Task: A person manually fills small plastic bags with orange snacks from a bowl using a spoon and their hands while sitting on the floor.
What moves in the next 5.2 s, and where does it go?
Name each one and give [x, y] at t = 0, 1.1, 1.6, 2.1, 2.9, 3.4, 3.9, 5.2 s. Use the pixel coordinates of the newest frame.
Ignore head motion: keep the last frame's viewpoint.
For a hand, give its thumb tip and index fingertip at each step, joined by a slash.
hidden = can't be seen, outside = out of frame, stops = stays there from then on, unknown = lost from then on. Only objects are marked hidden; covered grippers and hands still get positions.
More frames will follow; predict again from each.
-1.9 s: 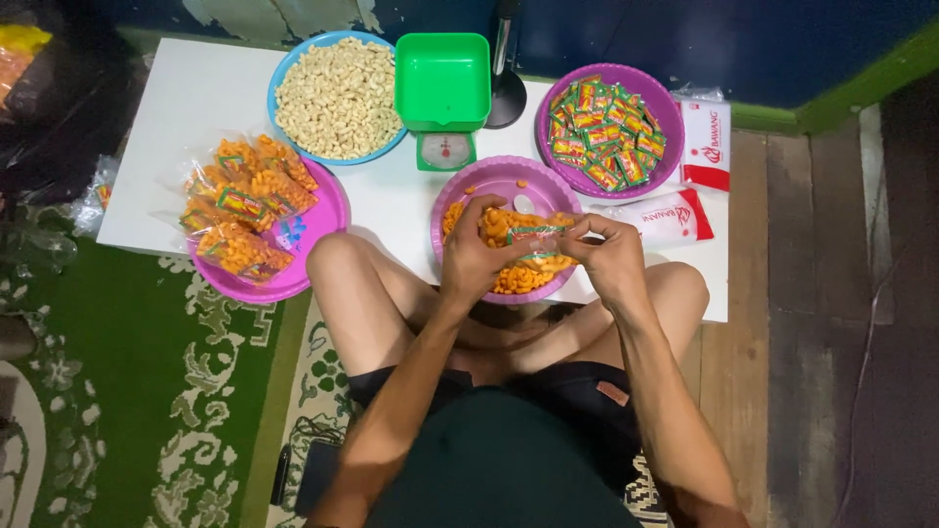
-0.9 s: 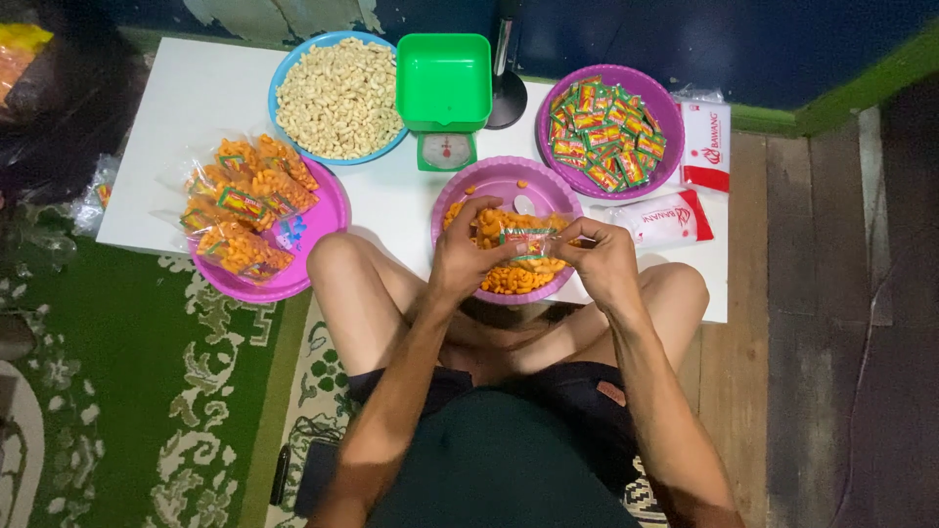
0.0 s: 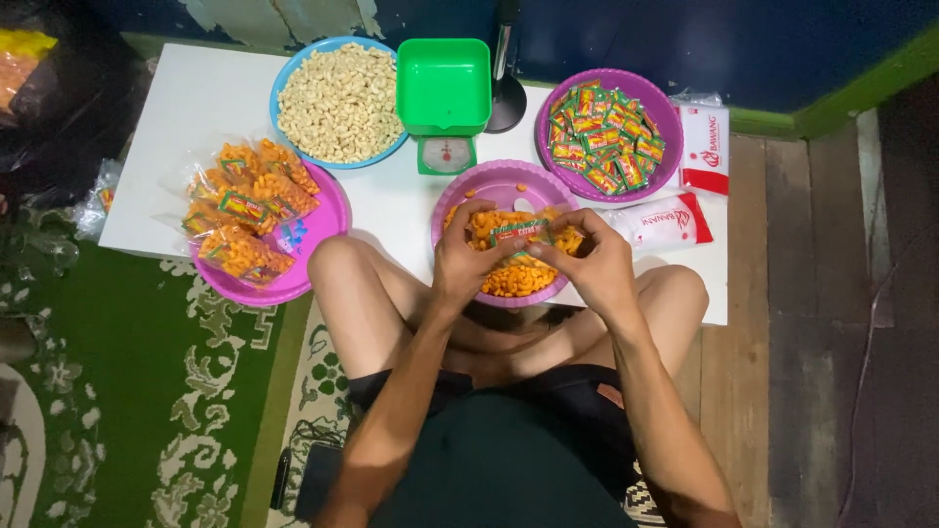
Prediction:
clear bag of orange snacks: [519, 233] [519, 244] [512, 234] [510, 224] [506, 230] [507, 214] [504, 216] [520, 230]
left hand: [530, 242]/[494, 205] [513, 252]/[499, 219] [498, 252]/[485, 211] [499, 250]/[479, 214] [519, 270]/[497, 218] [515, 260]/[490, 214] [505, 257]/[482, 218] [541, 231]/[526, 203]
right hand: [533, 252]/[554, 229] [527, 238]/[539, 213] [552, 247]/[548, 226] [534, 248]/[540, 223] [512, 220]/[525, 217] [529, 197]/[539, 198] [517, 258]/[531, 178] [524, 264]/[530, 212]

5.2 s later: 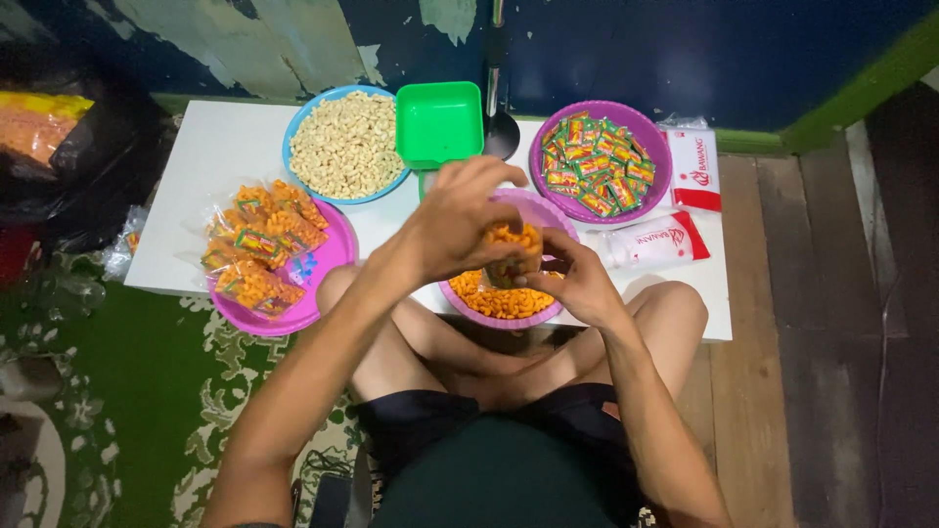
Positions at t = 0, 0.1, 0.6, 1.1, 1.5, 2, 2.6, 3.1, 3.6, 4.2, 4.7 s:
clear bag of orange snacks: [512, 254] [512, 254] [514, 258] [500, 255] [397, 264] [263, 247] [244, 240] [252, 245] [235, 242] [242, 205] [237, 209]
left hand: [528, 253]/[513, 228] [522, 240]/[519, 232] [488, 191]/[489, 183] [485, 223]/[476, 214] [407, 244]/[408, 243] [280, 225]/[279, 220] [248, 245]/[253, 238] [236, 249]/[241, 235] [239, 251]/[241, 232] [239, 249]/[245, 256] [220, 239]/[225, 233]
right hand: [520, 287]/[523, 238] [518, 286]/[521, 237] [526, 294]/[528, 244] [512, 289]/[514, 240] [445, 253]/[440, 237] [334, 215]/[324, 212] [291, 215]/[284, 218] [290, 225]/[288, 226] [270, 227]/[274, 230] [272, 230]/[267, 229] [280, 237]/[276, 223]

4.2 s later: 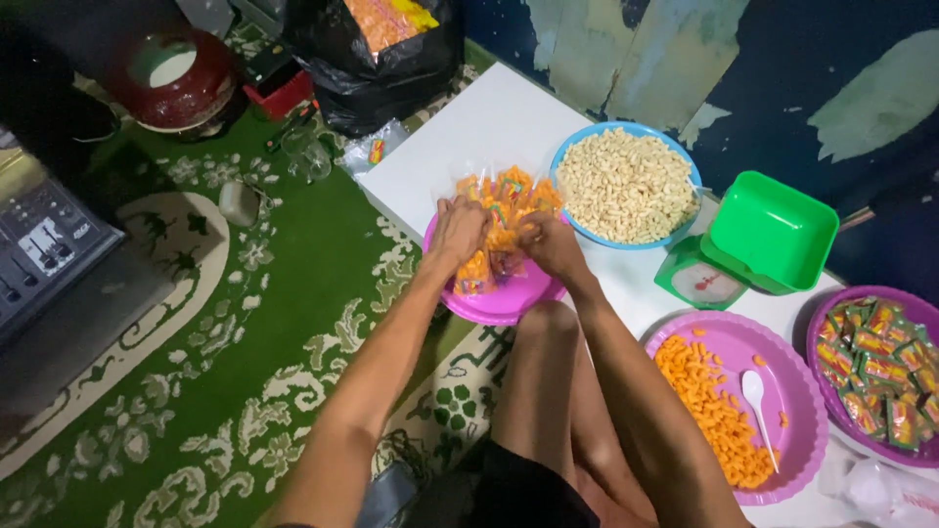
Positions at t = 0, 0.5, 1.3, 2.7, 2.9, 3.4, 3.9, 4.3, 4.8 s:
clear bag of orange snacks: hidden hidden [463, 233] [453, 221] [448, 206] stops
clear bag of orange snacks: [469, 257] [469, 257] [469, 257] [469, 257] [459, 258] [461, 249] [461, 248] [454, 235] [454, 236]
left hand: [484, 226]/[484, 234] [481, 212]/[486, 208] [454, 253]/[457, 249] [445, 231]/[450, 227] [447, 240]/[448, 235] [467, 271]/[430, 247] [454, 271]/[446, 242] [432, 225]/[439, 225] [435, 230]/[415, 207]
right hand: [527, 230]/[519, 225] [521, 236]/[525, 223] [485, 243]/[488, 239] [474, 223]/[477, 224] [460, 239]/[470, 229] [502, 250]/[509, 226] [489, 263]/[484, 238] [470, 235]/[471, 228] [485, 262]/[481, 254]

